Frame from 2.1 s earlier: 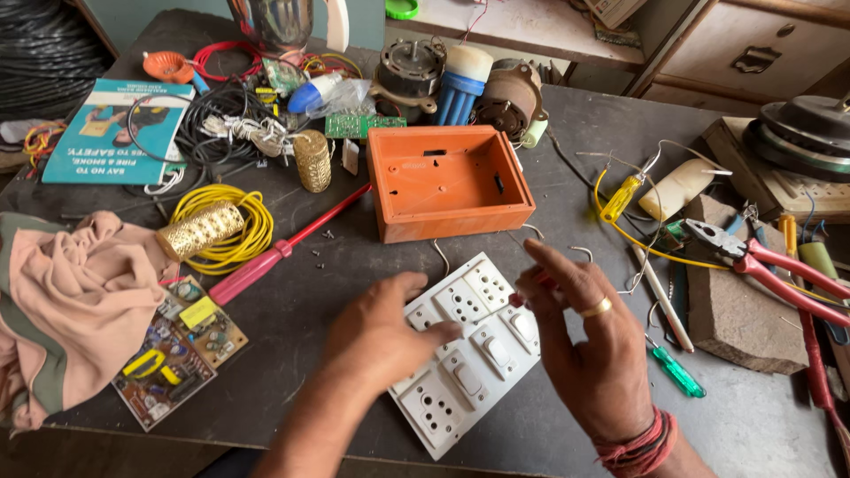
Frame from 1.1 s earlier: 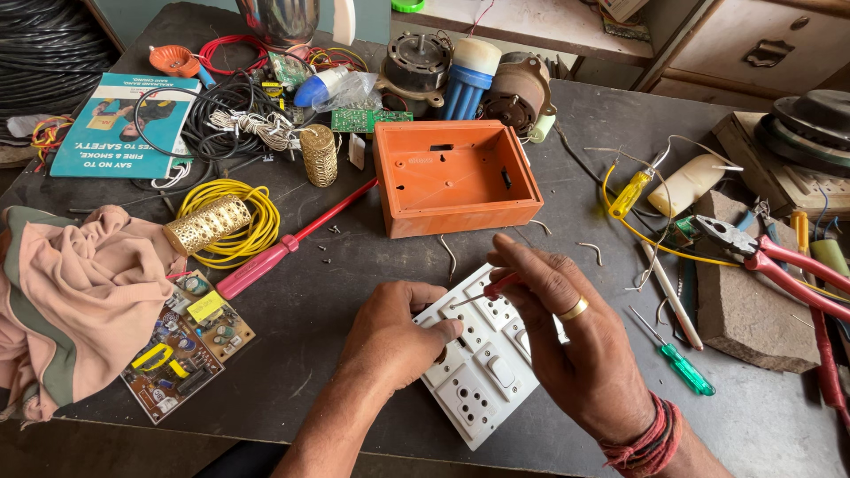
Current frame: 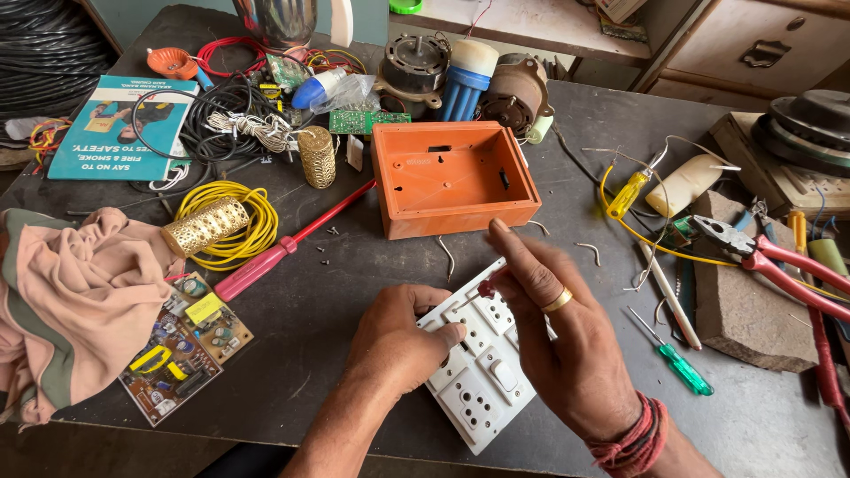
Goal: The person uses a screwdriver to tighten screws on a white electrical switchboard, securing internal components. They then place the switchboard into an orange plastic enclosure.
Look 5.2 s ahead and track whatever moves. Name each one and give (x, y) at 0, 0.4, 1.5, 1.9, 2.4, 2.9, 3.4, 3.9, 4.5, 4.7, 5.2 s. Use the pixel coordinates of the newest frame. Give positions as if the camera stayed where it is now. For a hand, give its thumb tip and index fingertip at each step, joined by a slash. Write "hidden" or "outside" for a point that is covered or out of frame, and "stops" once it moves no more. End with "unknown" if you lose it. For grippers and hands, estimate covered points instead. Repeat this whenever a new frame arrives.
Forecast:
white electrical switchboard: (486, 348) (487, 346) (489, 343) (476, 323) (480, 327) stops
small red-handled screwdriver: (487, 287) (493, 292) (497, 276) (522, 280) (530, 287) (539, 293) (548, 300) (514, 308) (508, 311) (502, 314) (512, 313)
left hand: (461, 329)/(453, 307) (462, 329)/(455, 307) (461, 325)/(452, 303) (449, 301)/(407, 279) (437, 296)/(419, 290) (452, 315)/(420, 295) (452, 315)/(426, 302) stops
right hand: (506, 299)/(498, 232) (500, 294)/(501, 229) (500, 299)/(506, 221) (528, 289)/(531, 232) (474, 343)/(479, 324) (470, 341)/(475, 329) (562, 284)/(555, 255) (525, 302)/(526, 277) (524, 317)/(509, 275) (520, 326)/(504, 270) (510, 312)/(530, 247)

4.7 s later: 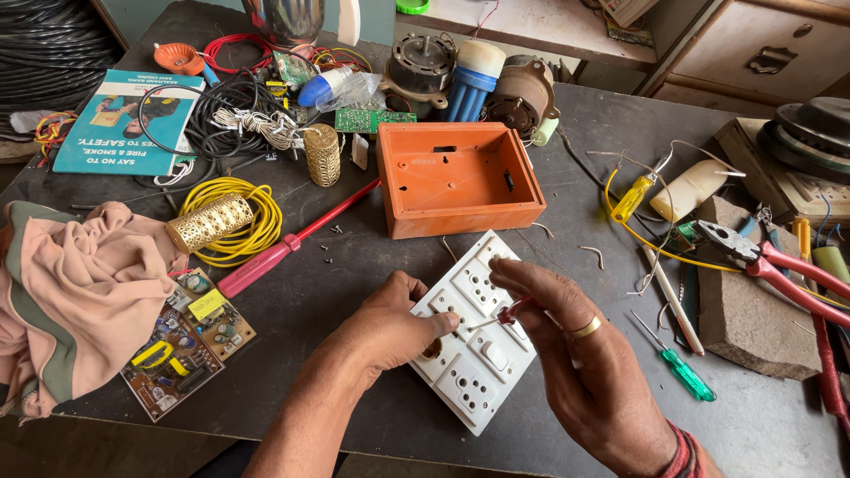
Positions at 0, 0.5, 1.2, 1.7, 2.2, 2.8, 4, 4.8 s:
white electrical switchboard: (482, 332) (481, 331) (485, 331) (484, 331) (483, 330) (484, 328) (483, 327) (480, 310)
small red-handled screwdriver: (507, 315) (518, 314) (512, 309) (514, 308) (516, 308) (514, 305) (521, 296) (485, 314)
left hand: (454, 318)/(430, 302) (457, 318)/(431, 304) (455, 316)/(427, 298) (457, 316)/(432, 299) (455, 317)/(430, 302) (457, 314)/(432, 300) (456, 311)/(426, 287) (430, 326)/(400, 306)
right hand: (525, 327)/(510, 271) (515, 313)/(537, 249) (531, 312)/(522, 251) (532, 308)/(532, 248) (519, 300)/(530, 246) (526, 303)/(525, 250) (524, 297)/(538, 237) (503, 324)/(499, 267)

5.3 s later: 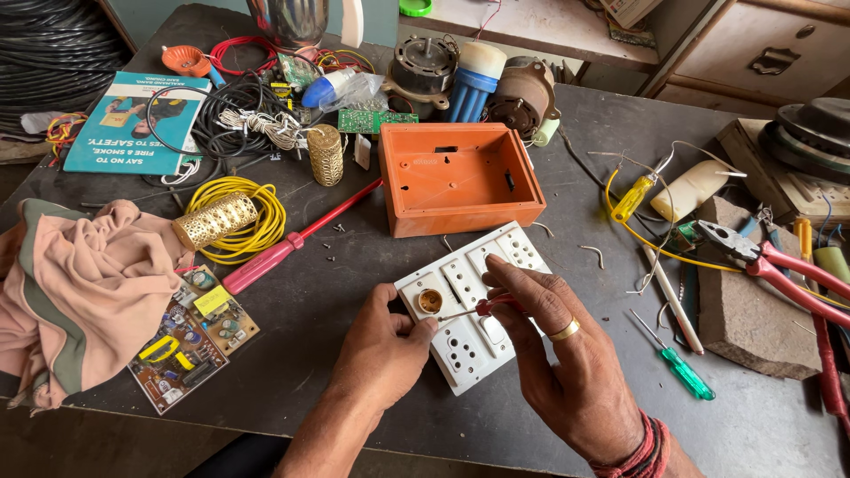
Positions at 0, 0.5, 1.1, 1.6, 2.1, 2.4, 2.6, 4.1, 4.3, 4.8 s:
white electrical switchboard: (483, 305) (482, 306) (484, 308) (486, 307) (489, 307) (490, 307) (490, 309) (512, 324) stops
small red-handled screwdriver: (485, 307) (479, 307) (478, 311) (469, 309) (472, 306) (473, 307) (482, 308) (512, 267) (504, 277) (499, 283)
left hand: (433, 322)/(401, 296) (432, 322)/(404, 298) (435, 320)/(403, 293) (436, 320)/(404, 292) (438, 318)/(402, 288) (439, 322)/(410, 292) (439, 323)/(408, 291) (446, 308)/(442, 298) (444, 304)/(448, 303) (444, 303)/(451, 304)
right hand: (499, 322)/(492, 259) (497, 323)/(485, 263) (484, 314)/(480, 254) (474, 319)/(467, 259) (486, 317)/(481, 254) (486, 316)/(479, 252) (481, 304)/(486, 246) (523, 279)/(538, 212) (515, 286)/(532, 220) (508, 293)/(513, 239)

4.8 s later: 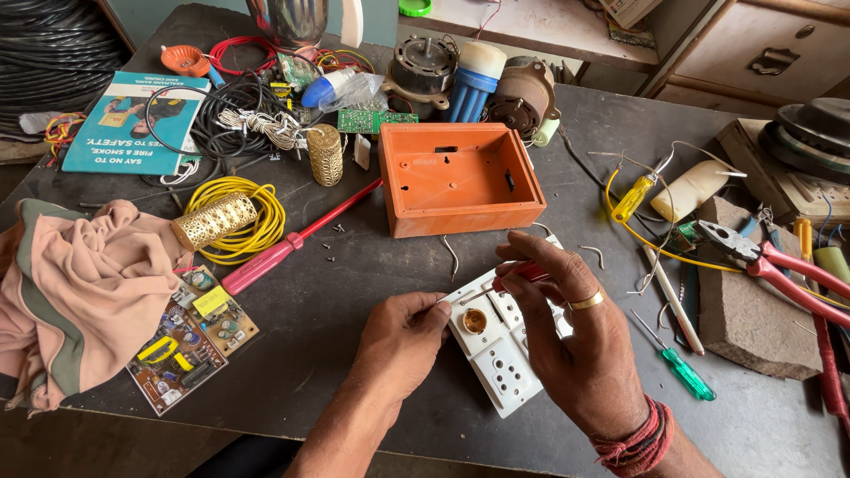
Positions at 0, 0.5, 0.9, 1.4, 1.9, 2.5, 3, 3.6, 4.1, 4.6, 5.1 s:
small red-handled screwdriver: (502, 283) (494, 286) (501, 288) (489, 290) (498, 258) (516, 252) (518, 252) (571, 220) (548, 253) (507, 269) (495, 263)
right hand: (511, 293)/(516, 239) (505, 302)/(499, 235) (499, 297)/(506, 232) (505, 296)/(497, 235) (500, 303)/(488, 249) (507, 247)/(515, 223) (522, 248)/(524, 237) (564, 244)/(562, 223) (544, 272)/(558, 231) (514, 288)/(525, 227) (506, 288)/(517, 215)

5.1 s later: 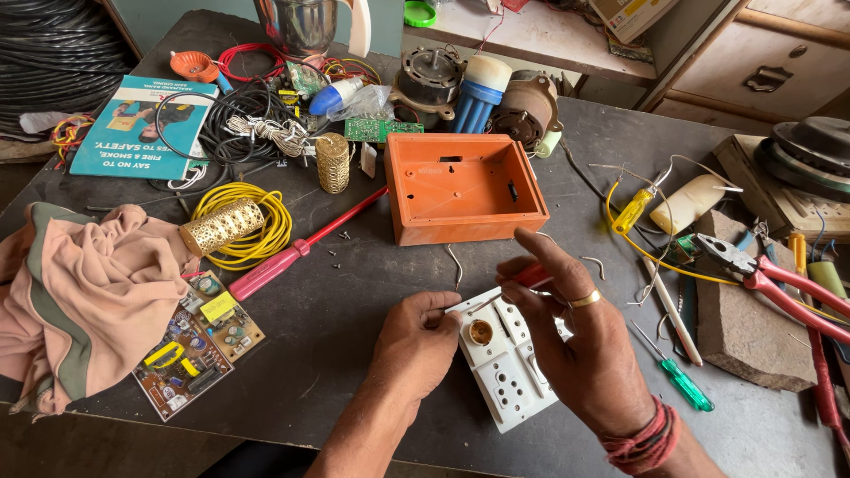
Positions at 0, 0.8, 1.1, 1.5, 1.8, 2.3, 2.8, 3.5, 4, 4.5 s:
white electrical switchboard: (523, 341) (523, 348) (521, 348) (504, 324) (499, 323) (488, 320) (474, 310) (482, 296) (404, 359) (450, 337)
small red-handled screwdriver: (514, 285) (514, 296) (520, 292) (620, 269) (588, 300) (610, 267) stops
left hand: (454, 318)/(453, 302) (458, 324)/(453, 294) (460, 321)/(453, 294) (431, 292)/(410, 263) (453, 339)/(388, 269) (460, 330)/(401, 260) (454, 322)/(395, 269) (446, 291)/(394, 251) (413, 274)/(447, 286) (375, 312)/(420, 318)
right hand: (513, 304)/(525, 233) (507, 300)/(515, 240) (509, 301)/(520, 245) (626, 269)/(630, 262) (565, 304)/(580, 290) (536, 319)/(563, 291) (525, 329)/(549, 297) (554, 306)/(556, 281) (565, 316)/(520, 315) (554, 299)/(538, 315)

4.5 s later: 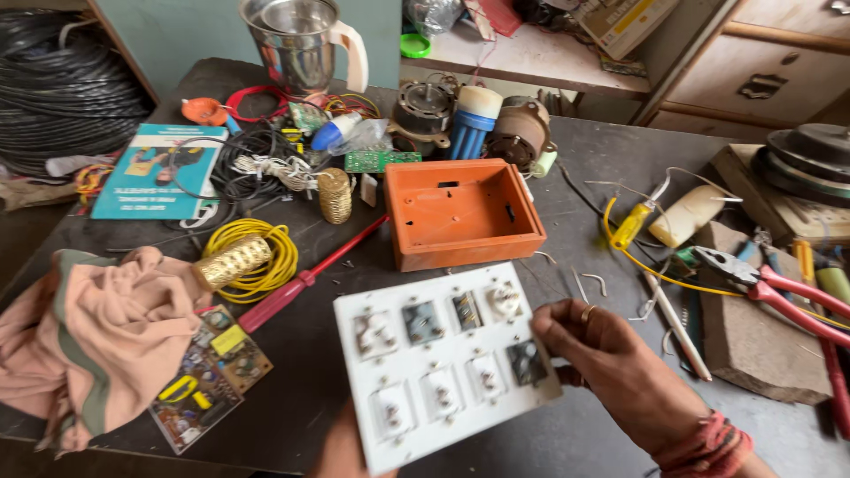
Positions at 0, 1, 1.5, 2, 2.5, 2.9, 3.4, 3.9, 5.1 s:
white electrical switchboard: (446, 364) (479, 336) (481, 336) (475, 335) (473, 334) (473, 334) (483, 317) (617, 259) (472, 265)
orange plastic enclosure: (462, 214) (462, 214) (462, 214) (462, 214) (462, 214) (462, 214) (462, 214) (454, 216) (477, 283)
left hand: (372, 342)/(418, 345) (405, 318)/(421, 311) (407, 316)/(424, 311) (404, 316)/(423, 303) (399, 315)/(419, 304) (399, 313)/(418, 305) (410, 288)/(425, 288) (443, 270)/(435, 228) (445, 329)/(408, 268)
right hand: (544, 322)/(531, 337) (553, 332)/(561, 330) (553, 332)/(560, 333) (549, 332)/(554, 337) (546, 333)/(553, 336) (544, 334)/(551, 335) (478, 408)/(497, 314) (694, 258)/(688, 254) (534, 287)/(557, 260)

